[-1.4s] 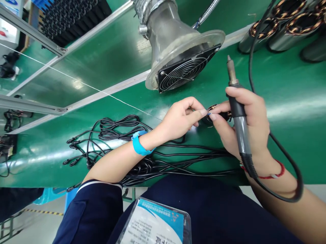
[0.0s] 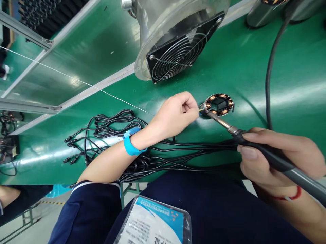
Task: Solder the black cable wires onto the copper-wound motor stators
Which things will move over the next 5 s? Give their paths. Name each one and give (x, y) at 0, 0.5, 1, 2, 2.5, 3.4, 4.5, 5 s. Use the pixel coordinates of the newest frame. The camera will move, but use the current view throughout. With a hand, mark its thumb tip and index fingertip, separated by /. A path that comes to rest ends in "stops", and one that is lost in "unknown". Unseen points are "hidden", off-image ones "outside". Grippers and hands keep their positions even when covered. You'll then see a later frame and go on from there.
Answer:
soldering iron: (267, 153) (264, 153) (258, 135) (238, 119) (235, 113) (268, 157) (270, 134) (242, 104)
left hand: (194, 112)/(193, 114) (194, 111)/(193, 113) (193, 110)/(194, 112) (196, 112)/(201, 117) (189, 112)/(193, 114) (194, 112)/(195, 113) (195, 111)/(195, 112) (195, 114)/(193, 106)
right hand: (232, 144)/(237, 132) (229, 143)/(235, 130) (222, 125)/(241, 94) (209, 112)/(215, 86) (212, 110)/(206, 89) (238, 149)/(232, 145) (228, 122)/(242, 91) (214, 110)/(213, 81)

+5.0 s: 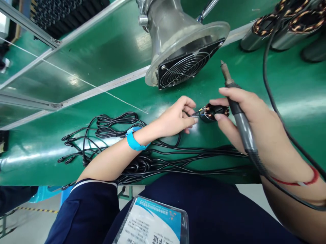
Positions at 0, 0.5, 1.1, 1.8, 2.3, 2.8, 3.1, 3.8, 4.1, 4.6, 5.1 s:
soldering iron: (238, 114) (231, 118) (234, 117) (237, 118) (254, 118) (250, 119) (297, 96) outside (287, 24) (235, 105) (221, 123)
copper-wound motor stator: (213, 112) (213, 117) (214, 118) (218, 117) (157, 104) (129, 90) stops
copper-wound motor stator: (258, 33) (258, 33) (258, 33) (258, 33) (258, 33) (258, 33) (258, 33) (258, 33) (257, 32) (213, 102) (200, 123)
black power cable: (116, 125) (117, 124) (119, 124) (119, 124) (128, 129) (124, 128) (126, 130) (116, 125) stops
left hand: (196, 120)/(195, 113) (195, 111)/(191, 114) (200, 112)/(194, 116) (210, 125)/(208, 131) (142, 95)/(143, 100) (120, 109)/(126, 105) (132, 110)/(133, 111) (116, 103)/(115, 105) (95, 110)/(96, 112) (183, 129)/(179, 132) (195, 115)/(188, 122)
right hand: (214, 117)/(215, 92) (209, 120)/(212, 97) (212, 118)/(216, 95) (212, 117)/(216, 98) (224, 113)/(237, 86) (220, 115)/(230, 90) unknown

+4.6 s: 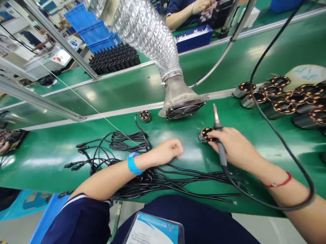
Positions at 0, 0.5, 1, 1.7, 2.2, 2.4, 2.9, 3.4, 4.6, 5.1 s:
soldering iron: (220, 139) (209, 150) (212, 147) (211, 148) (255, 149) (310, 163) (291, 162) (251, 149) (241, 156) (233, 171)
copper-wound motor stator: (206, 135) (196, 149) (199, 148) (200, 148) (208, 144) stops
black power cable: hidden hidden hidden hidden (196, 165) (194, 155) (202, 156) (198, 164) (175, 159) (174, 161)
left hand: (182, 151)/(180, 152) (191, 142)/(186, 146) (193, 149)/(191, 154) (195, 151)/(192, 157) (197, 167)/(192, 169) (199, 158)/(190, 159) (198, 148)/(195, 148) (218, 144)/(214, 132) (193, 136)/(192, 139) (191, 135)/(191, 138)
right hand: (209, 140)/(206, 137) (196, 157)/(196, 144) (196, 154)/(198, 140) (196, 153)/(197, 140) (231, 149)/(238, 133) (264, 152)/(283, 138) (250, 156)/(270, 141) (218, 147)/(236, 126) (221, 149)/(225, 134) (215, 161)/(219, 158)

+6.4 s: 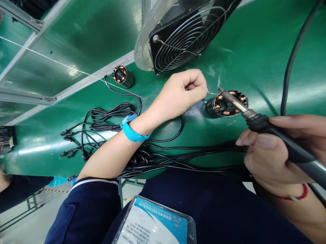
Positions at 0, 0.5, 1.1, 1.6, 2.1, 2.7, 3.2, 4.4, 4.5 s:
soldering iron: (283, 139) (280, 136) (277, 132) (259, 111) (261, 105) (289, 100) (273, 97) (283, 99) (295, 98)
copper-wound motor stator: (228, 104) (228, 104) (228, 104) (225, 104) (225, 91) stops
black power cable: (171, 139) (171, 139) (171, 139) (170, 139) (172, 142) (173, 144) (173, 145) (170, 145) (170, 144)
left hand: (201, 92)/(198, 95) (201, 91)/(199, 96) (202, 90)/(199, 96) (200, 93)/(199, 98) (200, 91)/(200, 92) (213, 87)/(205, 93) (205, 94)/(203, 96) (201, 103)/(199, 110) (198, 102)/(197, 109)

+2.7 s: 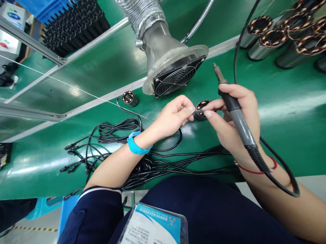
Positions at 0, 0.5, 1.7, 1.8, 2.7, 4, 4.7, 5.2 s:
soldering iron: (235, 114) (227, 113) (232, 114) (239, 113) hidden (241, 131) (225, 118) (223, 119)
left hand: (196, 106)/(191, 110) (192, 111)/(190, 112) (190, 117)/(189, 121) (188, 117)/(187, 121) (188, 119)/(188, 123) (189, 117)/(188, 120) (191, 115)/(190, 119) (197, 120)/(199, 122)
right hand: (202, 114)/(218, 88) (200, 113)/(210, 90) (206, 114)/(214, 91) (212, 113)/(218, 91) unknown

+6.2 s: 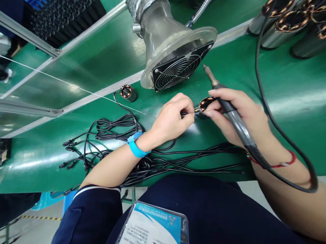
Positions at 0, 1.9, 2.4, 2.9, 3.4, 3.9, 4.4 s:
soldering iron: (230, 114) hidden hidden hidden (242, 113) (224, 115) (228, 116)
copper-wound motor stator: (207, 106) (215, 112) (215, 112) (215, 112) (214, 110) (212, 119) (214, 120)
black power cable: (168, 148) (164, 151) (166, 151) (166, 151) (169, 149) (172, 147) (176, 152)
left hand: (188, 114)/(191, 118) (197, 120)/(198, 127) (197, 120)/(198, 127) (196, 120)/(198, 125) (195, 117)/(197, 116) (200, 113)/(193, 116) (205, 118)/(197, 120)

